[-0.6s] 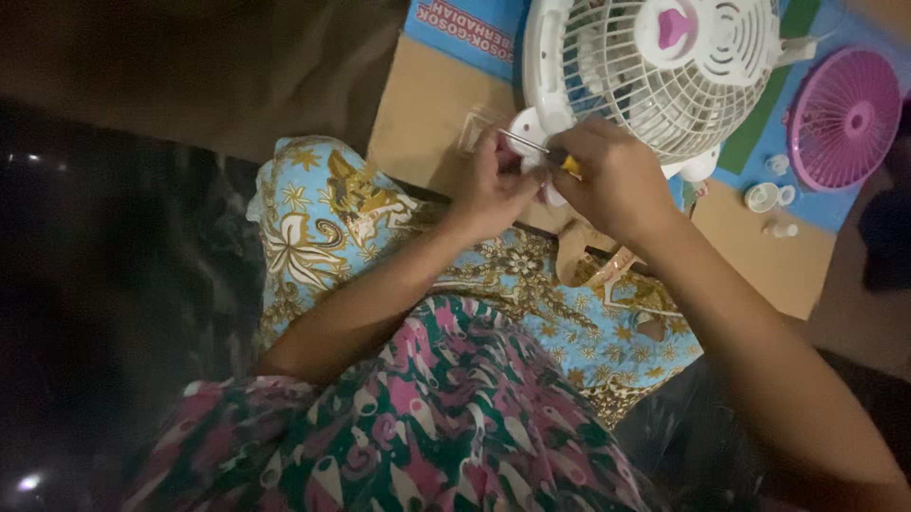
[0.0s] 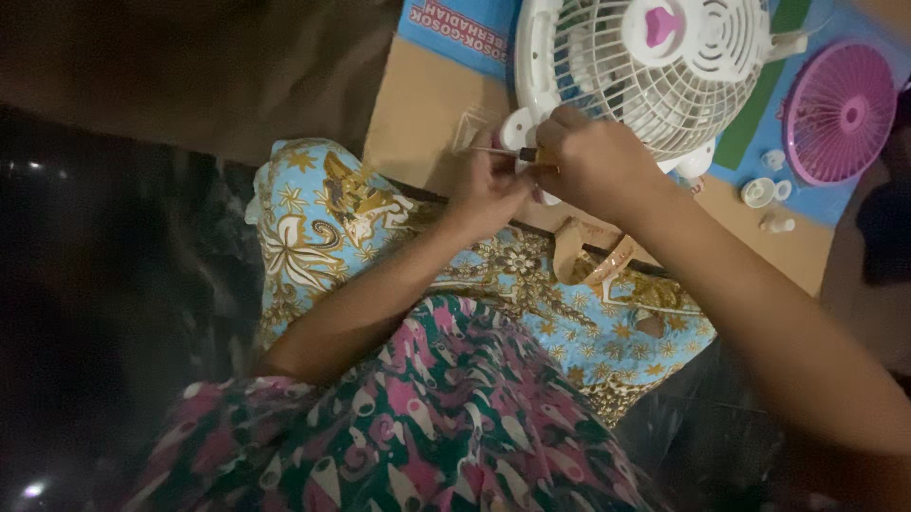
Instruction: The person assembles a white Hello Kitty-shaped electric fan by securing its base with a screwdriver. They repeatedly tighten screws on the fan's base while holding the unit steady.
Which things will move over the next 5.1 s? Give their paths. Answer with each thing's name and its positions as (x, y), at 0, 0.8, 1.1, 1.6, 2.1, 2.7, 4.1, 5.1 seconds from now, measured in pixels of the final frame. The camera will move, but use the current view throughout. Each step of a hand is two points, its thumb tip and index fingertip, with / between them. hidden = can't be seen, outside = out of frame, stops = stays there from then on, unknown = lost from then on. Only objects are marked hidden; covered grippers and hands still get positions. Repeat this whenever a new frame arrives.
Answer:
screwdriver with yellow and black handle: (530, 155) (598, 166) (596, 173) (592, 163) (578, 163) (558, 156) (605, 140) (522, 152)
right hand: (537, 181)/(554, 149) (606, 186)/(614, 170) (603, 192)/(606, 172) (594, 183)/(628, 177) (591, 162)/(585, 135) (596, 162)/(584, 139) (615, 172)/(623, 151) (535, 185)/(557, 154)

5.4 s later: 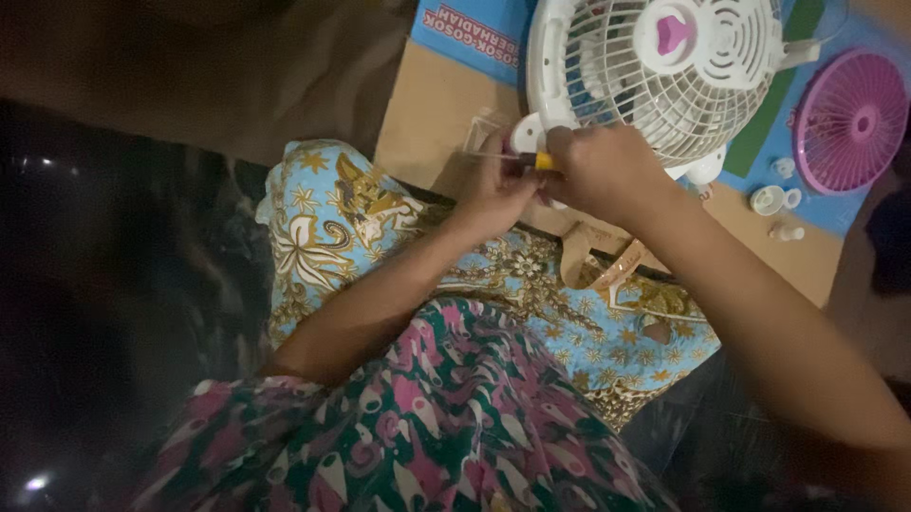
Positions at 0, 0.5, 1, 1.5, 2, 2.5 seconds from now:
screwdriver with yellow and black handle: (531, 159) (555, 150) (530, 149) (605, 164) (602, 189) (607, 183)
right hand: (544, 191)/(566, 158) (555, 175)/(571, 149) (550, 172)/(571, 153) (617, 179)/(618, 159) (603, 212)/(616, 191) (609, 202)/(618, 184)

